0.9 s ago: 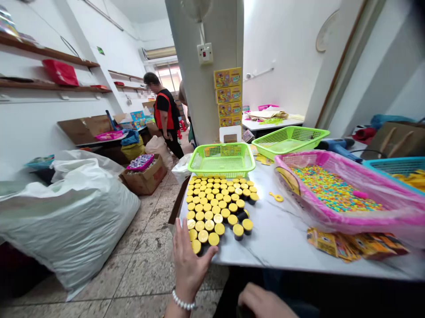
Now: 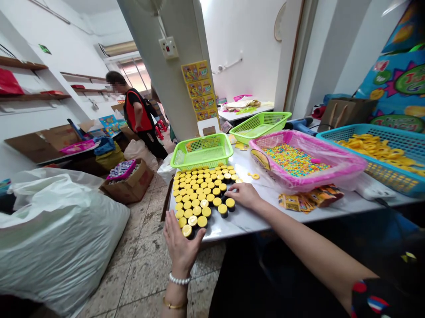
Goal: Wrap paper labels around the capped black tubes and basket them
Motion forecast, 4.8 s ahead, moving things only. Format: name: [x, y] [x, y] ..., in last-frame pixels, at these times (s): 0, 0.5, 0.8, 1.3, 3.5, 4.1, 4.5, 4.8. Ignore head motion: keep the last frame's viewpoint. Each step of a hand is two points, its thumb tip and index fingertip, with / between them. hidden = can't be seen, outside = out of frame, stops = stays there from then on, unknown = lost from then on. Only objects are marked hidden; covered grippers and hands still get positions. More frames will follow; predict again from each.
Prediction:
left hand: [203, 227]/[171, 211] [205, 226]/[173, 210] [205, 225]/[171, 211] [198, 235]/[173, 221] [162, 186]/[173, 183] [165, 169]/[176, 170] stops
right hand: [227, 193]/[229, 194] [229, 198]/[230, 195] [226, 196]/[230, 194] [228, 198]/[231, 197] [225, 195]/[227, 176] [218, 185]/[218, 172] [224, 193]/[223, 172] [227, 191]/[226, 170]

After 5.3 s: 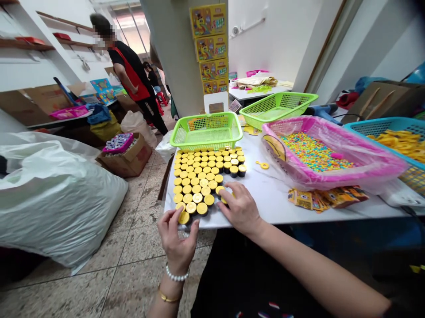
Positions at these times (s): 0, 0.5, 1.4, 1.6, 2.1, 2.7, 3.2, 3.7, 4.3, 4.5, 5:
black tube with yellow cap: [209, 201] [209, 201] [209, 201] [209, 201] [209, 201] [212, 206] [238, 208] [245, 188] [240, 182] stops
black tube with yellow cap: [184, 217] [184, 218] [184, 218] [185, 218] [188, 221] [186, 225] [211, 225] [225, 202] [221, 192] stops
black tube with yellow cap: [202, 209] [202, 209] [202, 209] [202, 209] [202, 211] [204, 217] [230, 217] [239, 193] [234, 189] stops
black tube with yellow cap: [191, 208] [191, 208] [191, 208] [191, 208] [191, 208] [196, 211] [221, 210] [233, 181] stops
black tube with yellow cap: [220, 191] [225, 186] [227, 178] [227, 178] [227, 178] [227, 178] [227, 178] [227, 178] hidden hidden hidden
black tube with yellow cap: [225, 199] [229, 192] [236, 180] [237, 181] [236, 181] [236, 181] [236, 181] [236, 181] hidden hidden hidden
left hand: [195, 221]/[183, 208] [192, 218]/[185, 209] [190, 220]/[179, 210] [190, 221]/[178, 210] [194, 223]/[182, 213] [194, 220]/[192, 205] [219, 216]/[216, 203] [231, 205]/[219, 197] [234, 210]/[230, 206] [235, 208]/[231, 207] [238, 213]/[233, 212]
right hand: [220, 202]/[218, 194] [220, 193]/[223, 185] [235, 187]/[237, 174] [235, 188]/[239, 173] [202, 215]/[206, 204] [205, 221]/[202, 209] [229, 220]/[226, 208] [239, 199]/[244, 180] [271, 248]/[263, 239] [358, 230]/[350, 222] [319, 246]/[312, 242]

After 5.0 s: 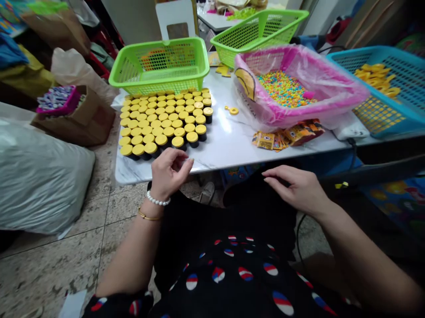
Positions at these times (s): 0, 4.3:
left hand: [193, 160]/[189, 160] [236, 224]/[237, 210]

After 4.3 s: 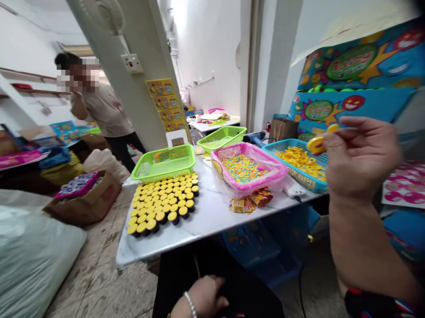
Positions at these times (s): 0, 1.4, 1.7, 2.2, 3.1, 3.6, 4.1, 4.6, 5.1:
orange printed paper label: hidden [237, 205] [237, 205] [237, 205] [241, 212] [235, 203] [218, 208] [215, 210] [209, 213]
left hand: [231, 307]/[232, 287] [220, 210]/[220, 212] [219, 211]/[221, 214] [221, 214]/[223, 217] [220, 213]/[222, 216] [216, 217]/[217, 215] [212, 213]/[212, 213] [210, 211]/[208, 211] [205, 212]/[206, 215]
right hand: [319, 137]/[336, 121] [246, 225]/[240, 210] [246, 222]/[239, 211] [236, 213]/[235, 206] [243, 214]/[239, 205] [234, 202]/[236, 198] [219, 205]/[219, 203] [216, 208]/[217, 205] [210, 204]/[211, 203]

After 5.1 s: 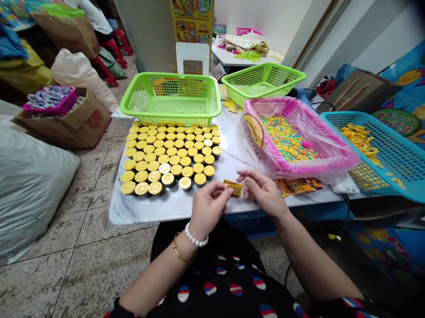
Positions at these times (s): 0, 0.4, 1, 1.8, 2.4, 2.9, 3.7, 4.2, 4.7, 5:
black tube with yellow cap: [200, 179] [200, 179] [200, 179] [200, 179] [200, 179] [208, 175] [201, 201] [213, 197] [202, 199] [205, 197]
orange printed paper label: [233, 188] [239, 197] [195, 218] [198, 223] [187, 224] [184, 216] [185, 206] [186, 205] [189, 202] [192, 200]
left hand: [235, 189]/[232, 193] [237, 203]/[238, 204] [191, 234]/[193, 232] [190, 239]/[196, 237] [180, 227]/[187, 225] [179, 216]/[181, 216] [182, 208]/[186, 210] [180, 204]/[186, 209] [183, 201]/[185, 206] [185, 201]/[191, 204]
right hand: [244, 180]/[238, 176] [234, 186]/[237, 194] [224, 181]/[221, 174] [206, 210]/[207, 211] [188, 226]/[195, 229] [211, 180]/[215, 181] [203, 204]/[203, 192] [217, 200]/[211, 190] [205, 200]/[204, 191] [204, 203]/[206, 190]

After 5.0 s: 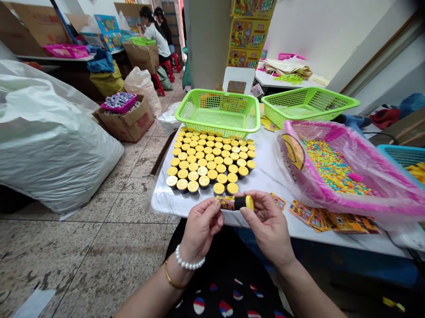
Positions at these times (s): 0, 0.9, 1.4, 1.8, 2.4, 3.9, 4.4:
black tube with yellow cap: [243, 203] [237, 222] [228, 222] [234, 218] [236, 222] [244, 216] [245, 222]
orange printed paper label: [226, 203] [226, 219] [225, 221] [231, 217] [233, 221] [242, 215] [244, 222]
left hand: [224, 201]/[226, 206] [233, 232]/[235, 209] [237, 234]/[236, 217] [236, 225]/[236, 204] [242, 235]/[241, 218] [246, 215]/[243, 210] [246, 208]/[240, 213]
right hand: [242, 208]/[244, 197] [245, 228]/[240, 217] [239, 234]/[238, 223] [240, 228]/[241, 216] [249, 227]/[245, 215] [253, 224]/[249, 211] [252, 225]/[249, 221]

